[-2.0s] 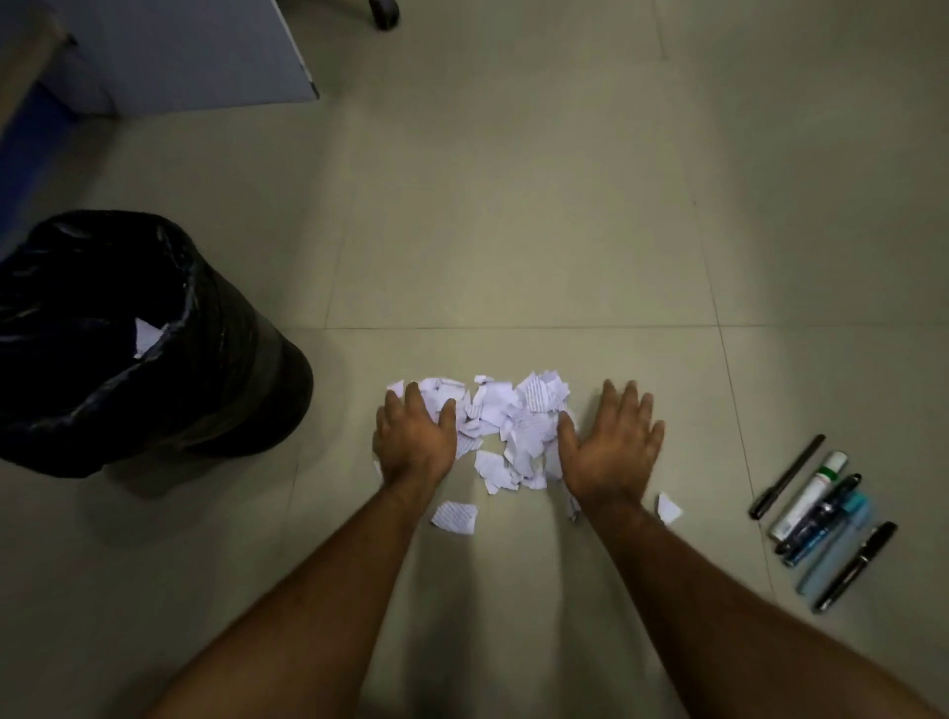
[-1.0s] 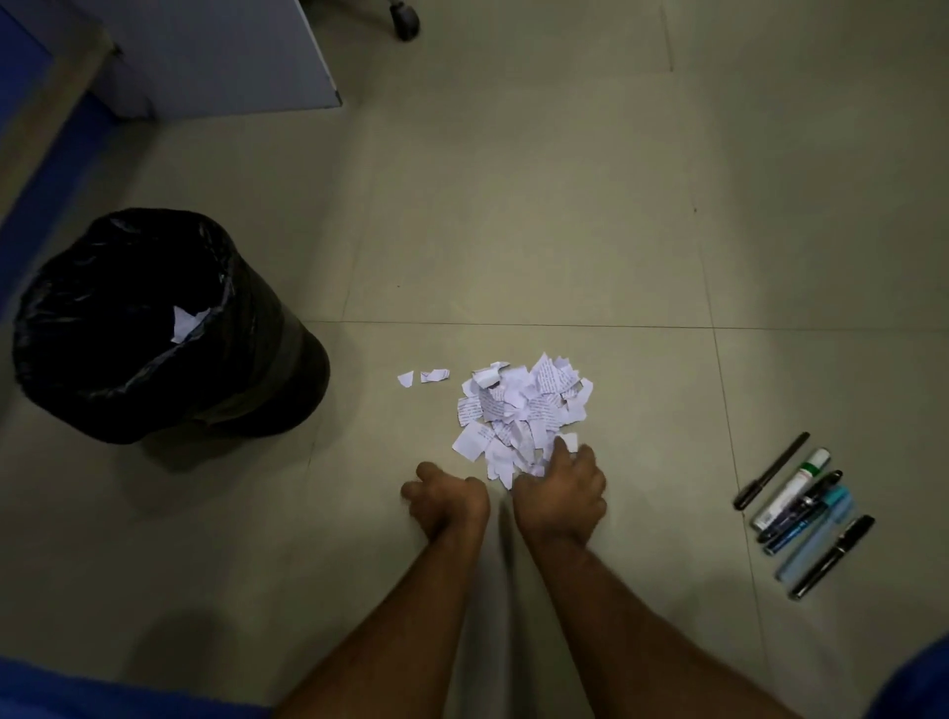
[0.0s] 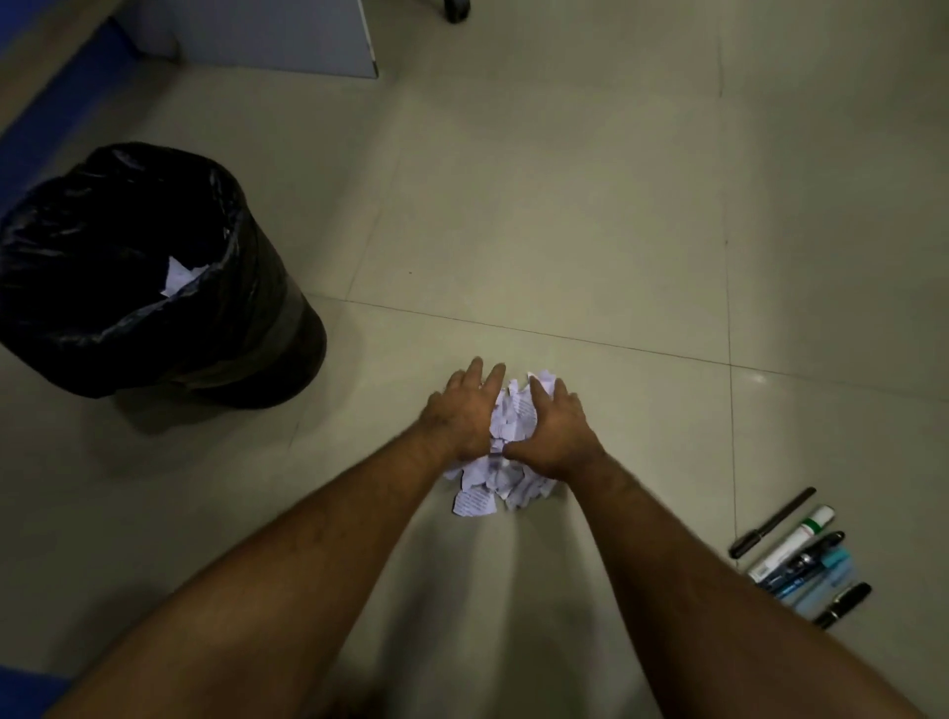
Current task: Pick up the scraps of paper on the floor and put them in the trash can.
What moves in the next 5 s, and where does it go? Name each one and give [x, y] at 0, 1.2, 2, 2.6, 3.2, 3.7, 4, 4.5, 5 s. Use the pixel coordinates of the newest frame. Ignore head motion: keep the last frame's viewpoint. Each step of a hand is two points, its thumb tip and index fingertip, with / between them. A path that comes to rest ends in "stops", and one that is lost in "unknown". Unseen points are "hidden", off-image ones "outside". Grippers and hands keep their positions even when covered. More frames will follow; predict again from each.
pile of torn white paper scraps: [507, 437] [496, 365] [69, 218] [416, 525] [517, 490] [526, 454] [521, 445] [521, 454] [509, 468]
left hand: [494, 447]/[495, 362] [448, 373]/[451, 382] [54, 235]/[54, 241] [179, 202]/[191, 212] [518, 521]/[494, 436] [521, 466]/[515, 408] [513, 474]/[525, 383] [488, 482]/[519, 409] [509, 460]/[504, 454]
right hand: [496, 449]/[536, 379] [515, 383]/[518, 400] [99, 233]/[133, 226] [205, 182]/[202, 176] [515, 504]/[542, 442] [532, 472]/[546, 425] [508, 457]/[542, 391] [531, 486]/[551, 420] [523, 458]/[525, 455]

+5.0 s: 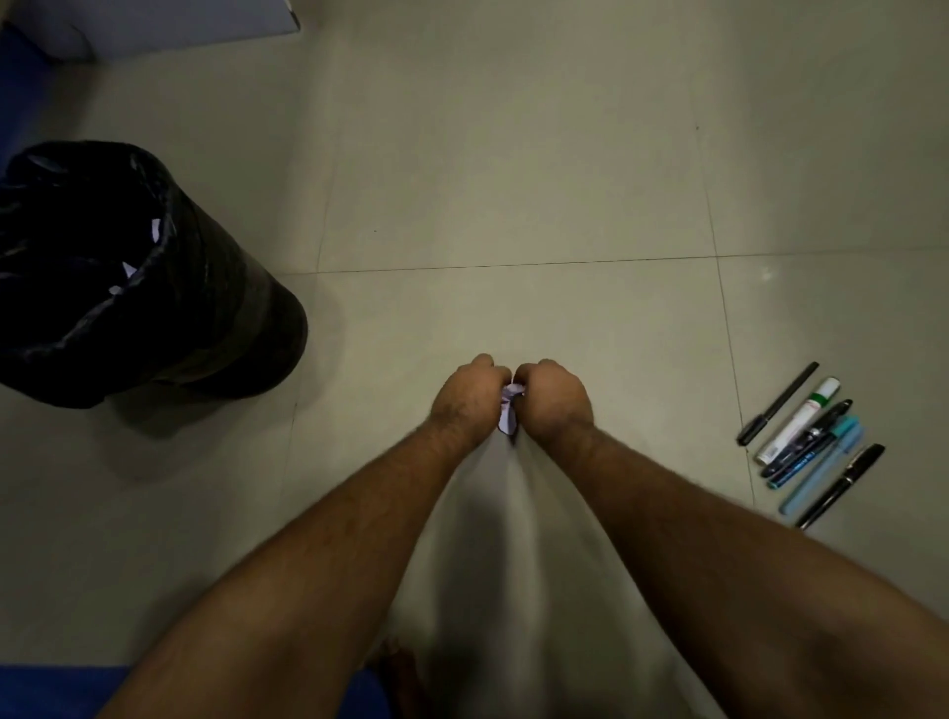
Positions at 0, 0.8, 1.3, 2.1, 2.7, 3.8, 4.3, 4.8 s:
pile of torn white paper scraps: [510, 405] [314, 241] [86, 226] [448, 402] [448, 402] [520, 422] [502, 418] [496, 422]
left hand: [505, 395]/[500, 390] [276, 266]/[275, 267] [44, 242]/[38, 253] [67, 197]/[93, 177] [511, 422]/[507, 397] [514, 422]/[510, 407] [494, 410]/[489, 418] [482, 422]/[486, 423]
right hand: [519, 390]/[521, 387] [284, 247]/[296, 258] [50, 207]/[81, 231] [111, 159]/[101, 145] [543, 413]/[570, 385] [532, 425]/[534, 409] [504, 417]/[504, 414] [524, 407]/[523, 415]

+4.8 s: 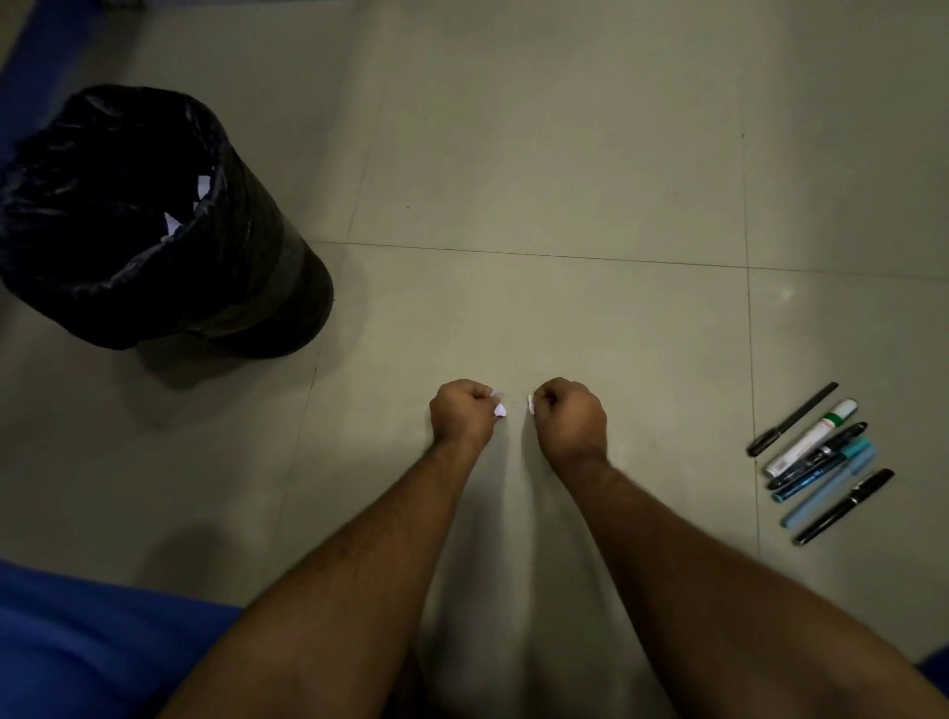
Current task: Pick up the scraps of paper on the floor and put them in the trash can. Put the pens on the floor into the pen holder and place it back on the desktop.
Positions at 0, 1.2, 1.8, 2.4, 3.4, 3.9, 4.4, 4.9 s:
pile of torn white paper scraps: [512, 408] [147, 196] [71, 232] stops
left hand: [497, 406]/[501, 408] [18, 167]/[32, 150] [137, 256]/[117, 267] outside unknown
right hand: [540, 397]/[538, 404] [66, 147]/[84, 121] [137, 200]/[180, 190] outside unknown

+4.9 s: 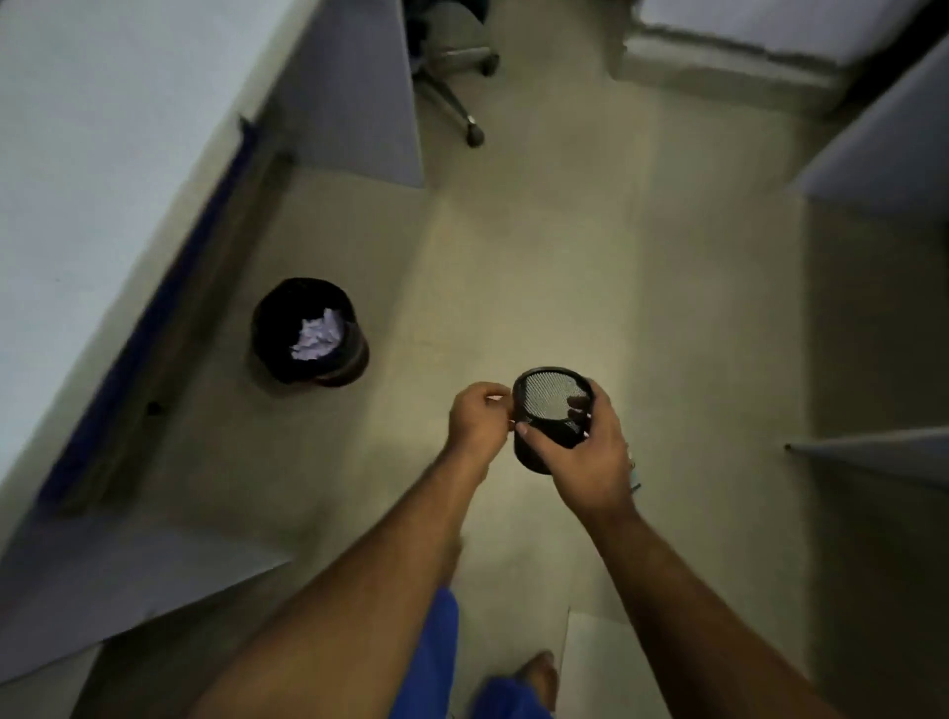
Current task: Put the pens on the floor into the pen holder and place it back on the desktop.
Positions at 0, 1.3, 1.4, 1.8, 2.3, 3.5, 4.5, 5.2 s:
black mesh pen holder: [552, 418] [644, 502] [643, 501] [648, 500] [666, 515] [655, 492] [657, 496] [657, 487]
white marker with green cap: hidden [636, 476] [635, 477] [661, 489] [672, 520] stops
thick black pen: hidden [613, 502] [613, 502] [613, 502] [640, 503] [662, 491] stops
black patterned pen: hidden [624, 486] [624, 486] [624, 486] [624, 486] [624, 486] [659, 477] [671, 514]
thin dark pen: hidden hidden hidden hidden [623, 492] [623, 492] [623, 492] [618, 470]
left hand: [510, 400]/[515, 400] [621, 463]/[621, 457] [622, 462]/[620, 456] [661, 462]/[657, 456] [640, 500]/[639, 498] [636, 462]/[641, 459] [656, 460]/[652, 461] [603, 464]/[596, 454]
right hand: [520, 427]/[571, 378] [634, 492]/[663, 492] [633, 494]/[661, 493] [635, 497]/[671, 497] [651, 511]/[686, 516] [645, 490]/[675, 491] stops

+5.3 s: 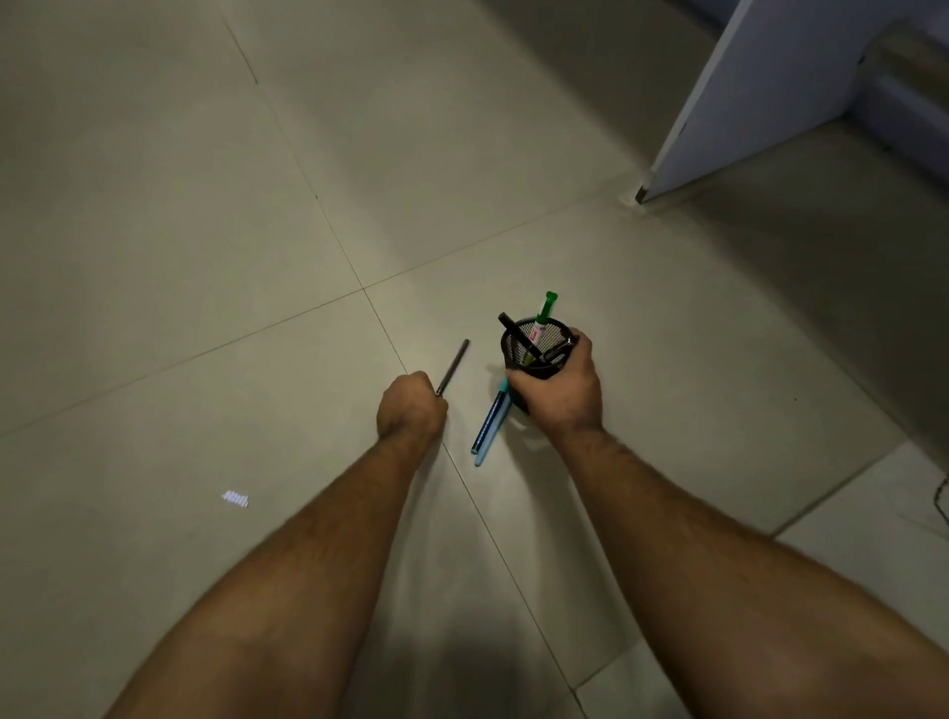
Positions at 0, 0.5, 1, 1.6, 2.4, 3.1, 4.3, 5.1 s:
black mesh pen holder: [537, 360] [545, 362] [555, 353] [552, 361] [549, 361] [572, 367] [436, 142] hidden
thin dark pen: [449, 377] [474, 309] [533, 324] [551, 332] [551, 332] [551, 332] [551, 332] hidden
dark blue pen with turquoise cap: [489, 417] [489, 417] [489, 417] [497, 403] [506, 320] [541, 334] stops
light blue pen: [494, 430] [494, 430] [494, 430] [494, 430] [494, 430] [505, 400] hidden hidden
left hand: [437, 400]/[427, 396] [444, 329]/[447, 326] [529, 345]/[532, 312] [488, 417]/[484, 414] [509, 338]/[509, 328] [507, 419]/[490, 418] [318, 116]/[329, 110] unknown
right hand: [508, 372]/[553, 335] [512, 370]/[560, 342] [521, 364]/[574, 328] [519, 371]/[570, 339] [519, 369]/[574, 336] [539, 373]/[589, 344] [380, 150]/[476, 105] unknown

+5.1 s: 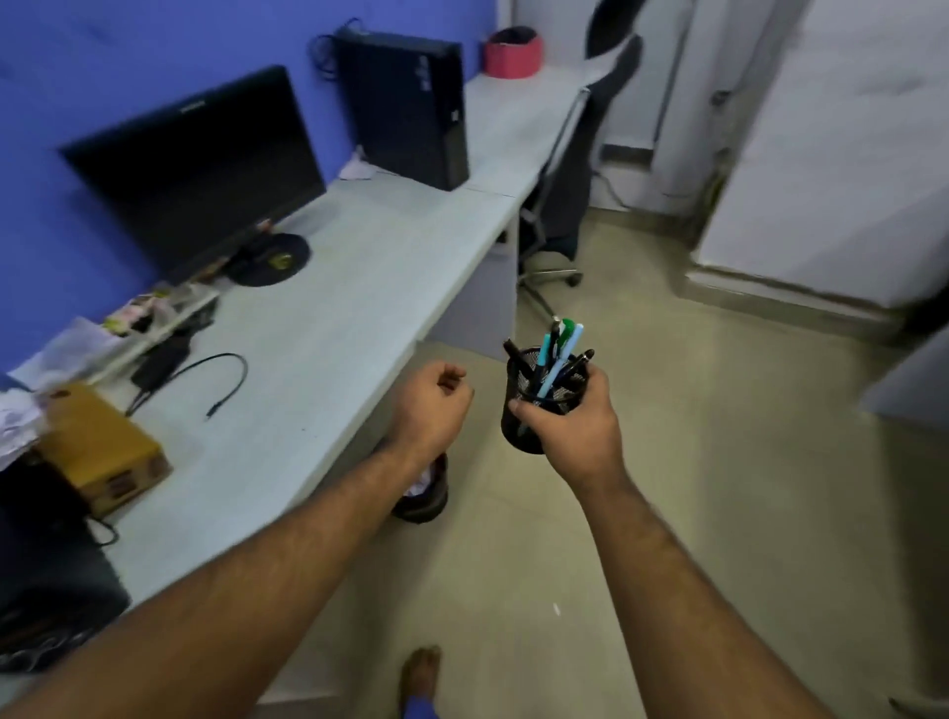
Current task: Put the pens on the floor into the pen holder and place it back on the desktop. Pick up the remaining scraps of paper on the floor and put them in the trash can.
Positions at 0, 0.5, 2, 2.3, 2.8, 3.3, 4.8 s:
black mesh pen holder: [541, 400] [291, 335] [265, 349] [265, 349] [265, 349] [265, 349] hidden
left hand: [465, 384]/[463, 375] [271, 392]/[251, 380] [373, 327]/[367, 306] [516, 165]/[506, 140] outside [601, 384]/[602, 369] [535, 603]/[534, 580]
right hand: [514, 405]/[563, 365] [273, 351]/[305, 319] [393, 317]/[403, 312] [550, 168]/[555, 168] outside [632, 401]/[635, 397] [551, 607]/[557, 604]

